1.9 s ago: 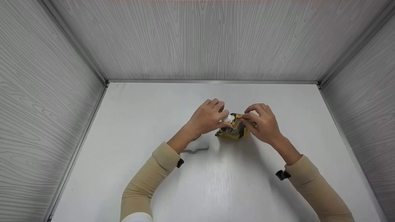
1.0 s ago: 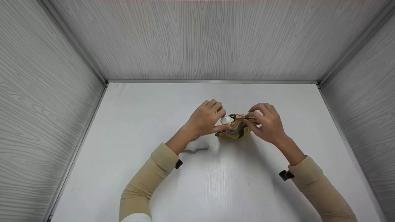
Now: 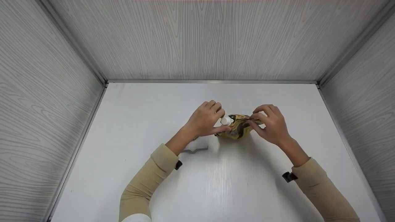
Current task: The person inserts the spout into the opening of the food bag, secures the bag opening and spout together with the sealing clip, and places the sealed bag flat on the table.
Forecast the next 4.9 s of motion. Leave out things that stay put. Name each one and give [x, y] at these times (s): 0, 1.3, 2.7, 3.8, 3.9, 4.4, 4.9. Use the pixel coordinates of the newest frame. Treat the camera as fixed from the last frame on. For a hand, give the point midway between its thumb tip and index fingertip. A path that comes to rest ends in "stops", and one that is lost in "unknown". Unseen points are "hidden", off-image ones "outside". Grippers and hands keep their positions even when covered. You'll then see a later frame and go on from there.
left hand: [223, 119] [201, 130] [186, 147] stops

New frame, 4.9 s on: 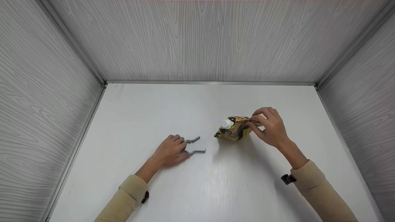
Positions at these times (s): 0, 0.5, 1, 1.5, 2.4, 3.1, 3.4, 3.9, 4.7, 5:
gray sealing clip: [190, 147] [191, 147] [193, 146] [197, 145] [205, 137] [213, 133] [214, 131] [218, 130] [224, 126] [226, 125]
left hand: [184, 148] [185, 148] [187, 147] [191, 146] [199, 140] [206, 135] [207, 134] [211, 132] [215, 129] [217, 128]

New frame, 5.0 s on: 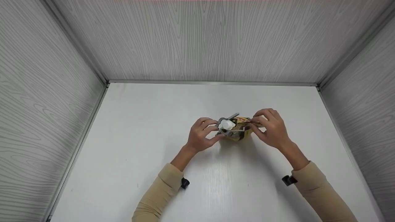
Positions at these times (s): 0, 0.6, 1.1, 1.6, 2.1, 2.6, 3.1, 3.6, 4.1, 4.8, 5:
right hand: [248, 119] [247, 119] [246, 120] [242, 120] [237, 120] stops

